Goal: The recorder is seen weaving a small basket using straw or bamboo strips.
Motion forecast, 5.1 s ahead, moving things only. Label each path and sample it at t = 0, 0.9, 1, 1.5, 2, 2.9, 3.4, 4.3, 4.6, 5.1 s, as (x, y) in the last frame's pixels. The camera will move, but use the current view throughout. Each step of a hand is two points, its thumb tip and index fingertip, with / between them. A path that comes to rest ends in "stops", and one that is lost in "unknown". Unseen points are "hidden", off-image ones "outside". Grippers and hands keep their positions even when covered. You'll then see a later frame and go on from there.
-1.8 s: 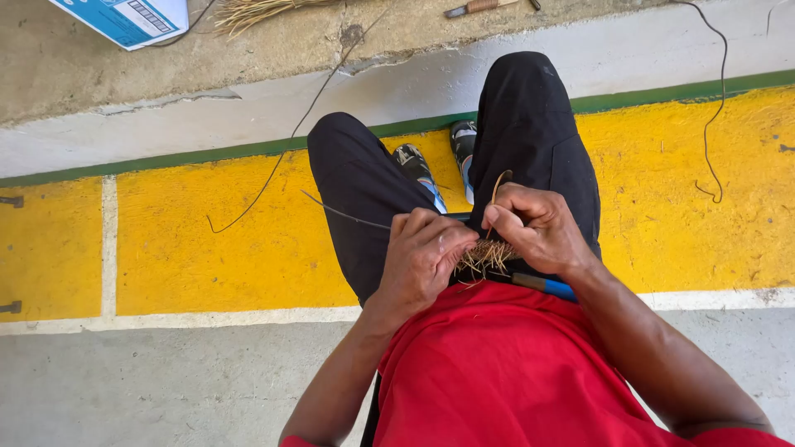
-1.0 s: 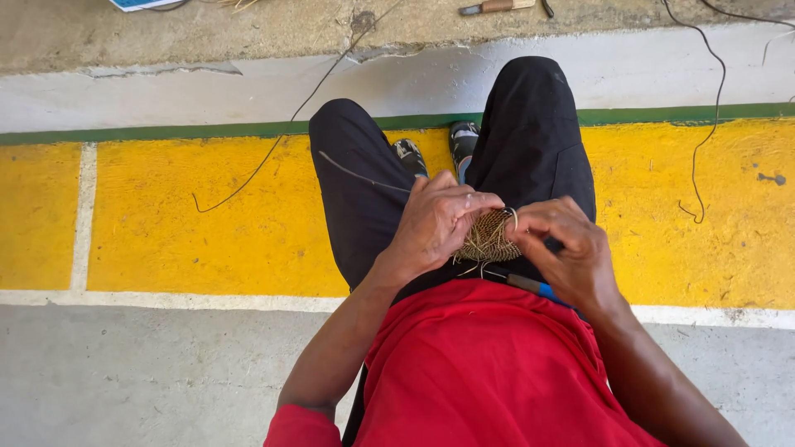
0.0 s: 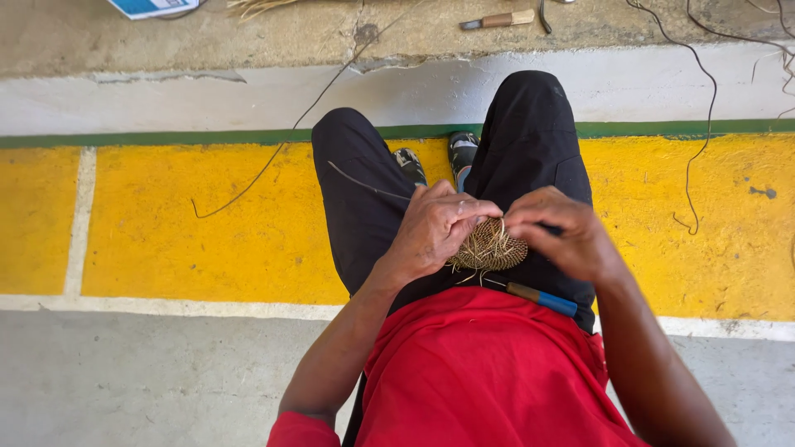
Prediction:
short thin straw strip: (502, 228) (494, 202) (492, 205) (496, 204) (500, 204) (488, 204) (482, 197) (503, 221) (508, 222) (507, 211)
left hand: (480, 219)/(497, 211) (487, 217)/(483, 214) (486, 218)/(485, 216) (475, 212)/(487, 204) (474, 214)/(489, 204) (478, 218)/(495, 209) (479, 213)/(476, 206) (471, 211)/(489, 203) (477, 222)/(498, 213) (481, 218)/(496, 207)
right hand: (513, 235)/(508, 225) (491, 183)/(492, 186) (490, 176)/(515, 191) (528, 234)/(515, 217) (502, 222)/(504, 212) (497, 203)/(486, 196) (493, 201)/(482, 185) (529, 234)/(514, 232) (514, 240)/(512, 233) (499, 229)/(502, 219)

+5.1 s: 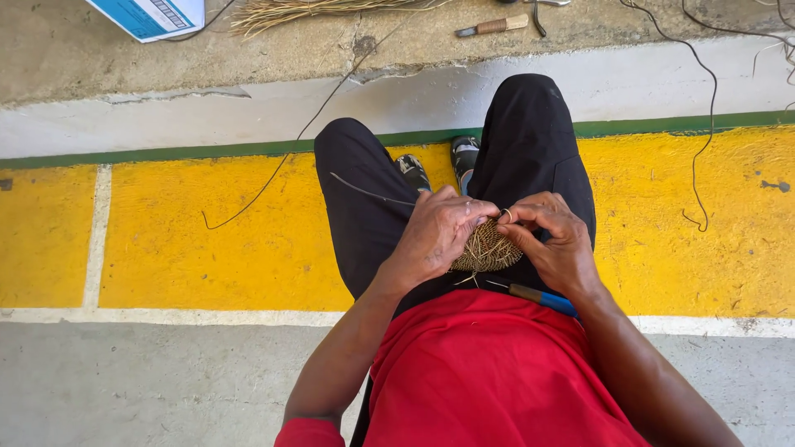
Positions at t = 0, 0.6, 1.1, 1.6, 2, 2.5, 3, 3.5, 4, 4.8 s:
short thin straw strip: (507, 214) (499, 221) (495, 218) (490, 213) (485, 209) (488, 205) (489, 206) hidden hidden hidden
right hand: (499, 232)/(502, 222) (499, 232)/(508, 224) (493, 232)/(498, 222) (499, 207)/(485, 199) (494, 213)/(491, 211) (488, 190)/(501, 199) (498, 194)/(502, 198) (508, 245)/(510, 231) (504, 237)/(513, 233) (493, 225)/(485, 216)

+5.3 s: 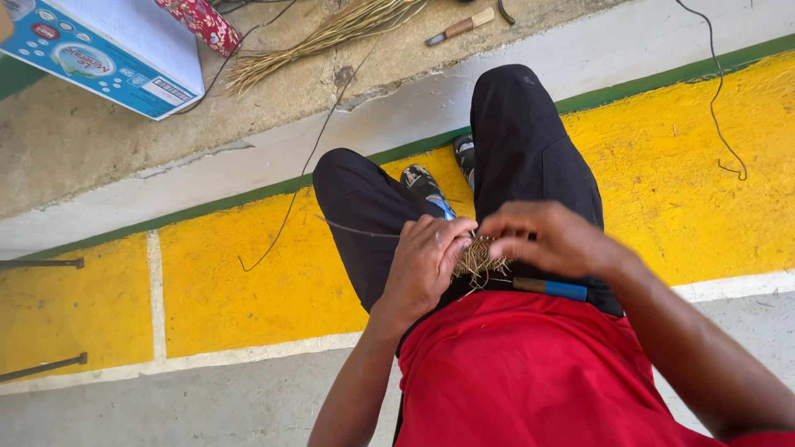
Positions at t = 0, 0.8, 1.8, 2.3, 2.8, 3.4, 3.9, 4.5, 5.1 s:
small oval woven basket: (478, 257) (454, 275) (484, 254) (484, 252) (482, 256) (482, 255) (477, 254) (473, 250) (468, 248)
left hand: (467, 241)/(473, 224) (473, 289)/(438, 289) (472, 233)/(482, 221) (476, 228)/(491, 215) (476, 231)/(492, 217) (468, 234)/(488, 224) (468, 228)/(463, 227) (461, 223)/(457, 219) (445, 225)/(450, 213)
right hand: (491, 248)/(482, 236) (492, 292)/(486, 275) (510, 224)/(499, 222) (502, 238)/(504, 227) (496, 233)/(508, 231) (492, 216)/(482, 217) (480, 216)/(476, 227) (472, 212)/(473, 218) (481, 224)/(471, 215)

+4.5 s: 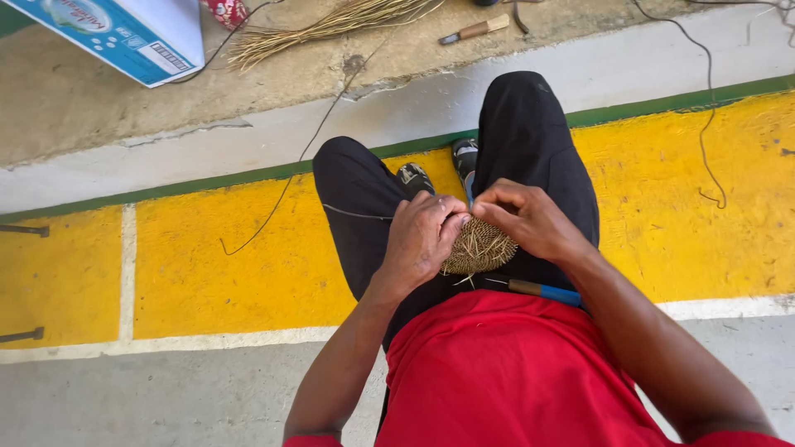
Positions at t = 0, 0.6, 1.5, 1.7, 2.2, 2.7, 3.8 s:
blue-handled awl: (540, 289) (540, 289) (540, 289) (522, 289) (502, 251) (517, 265) (519, 287)
left hand: (468, 218)/(464, 214) (451, 219)/(457, 208) (470, 216)/(468, 211) (463, 218)/(459, 213) (469, 219)/(465, 213) (485, 242)/(484, 236) (467, 230)/(469, 226)
right hand: (478, 209)/(478, 215) (486, 222)/(476, 212) (493, 229)/(486, 211) (516, 296)/(517, 277) (495, 262)/(497, 230) (506, 274)/(508, 242) (476, 235)/(476, 223)

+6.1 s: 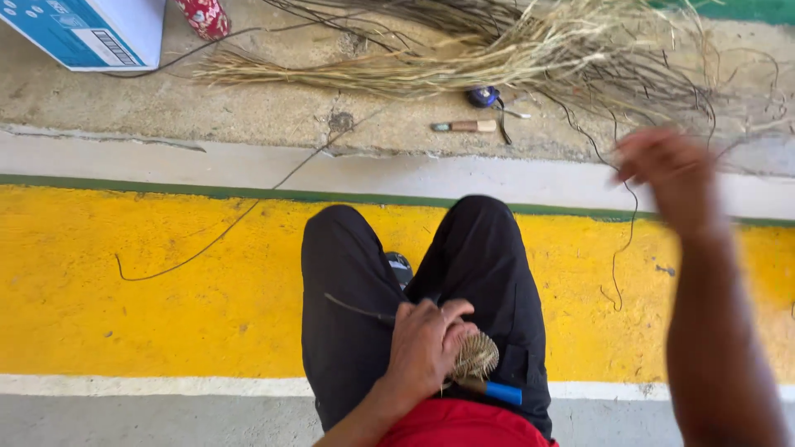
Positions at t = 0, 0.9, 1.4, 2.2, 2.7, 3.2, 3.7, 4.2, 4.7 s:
small oval woven basket: (471, 355) (462, 373) (462, 378) (469, 382) (467, 379) (462, 369) (464, 379) stops
long thin straw strip: hidden (474, 336) (471, 351) (486, 329) (490, 367) (494, 402) (494, 412) (495, 420) (491, 421)
left hand: (474, 327)/(472, 309) (465, 325)/(460, 326) (464, 333)/(456, 333) (470, 340)/(468, 339) (463, 354)/(465, 349) (457, 351)/(469, 340) (462, 361)/(467, 352) (463, 372)/(468, 361) (463, 373)/(464, 362)
right hand: (639, 145)/(635, 153) (569, 418)/(569, 419) (514, 326)/(508, 298) (553, 249)/(542, 252) (683, 371)/(662, 370) (475, 361)/(476, 383) (476, 366)/(472, 388) (477, 372)/(471, 392) (478, 381)/(458, 388)

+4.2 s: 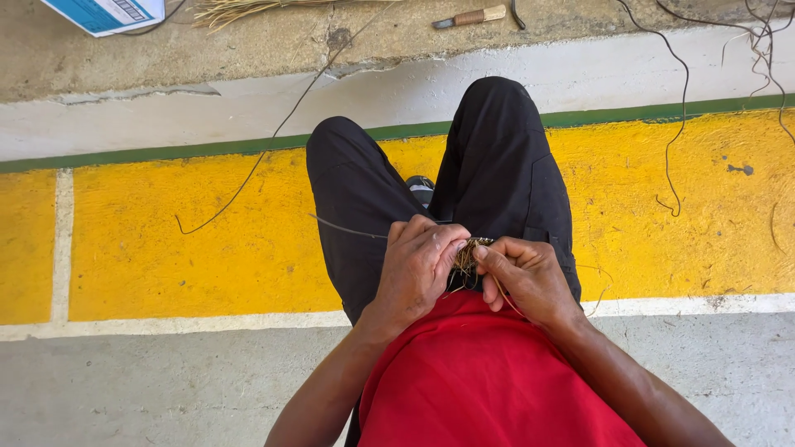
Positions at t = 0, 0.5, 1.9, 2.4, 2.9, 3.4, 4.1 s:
small oval woven basket: (470, 255) (466, 256) (465, 257) (470, 264) (474, 267) (449, 271) (443, 265)
small wooden-handled knife: (470, 17) (470, 17) (470, 17) (470, 17) (470, 17) (470, 17) (478, 46)
long thin straw strip: (504, 293) (499, 292) (491, 291) (493, 296) (472, 263) (440, 255) (427, 210)
left hand: (463, 244)/(466, 234) (463, 245)/(464, 235) (456, 249)/(460, 238) (460, 251)/(458, 244) (459, 247)/(462, 243) (442, 224)/(454, 226) (424, 211)/(438, 226)
right hand: (482, 251)/(479, 271) (483, 257)/(465, 268) (487, 262)/(477, 264) (477, 249)/(469, 245) (552, 98)/(546, 115) (471, 52)/(466, 47) (470, 41)/(474, 37)

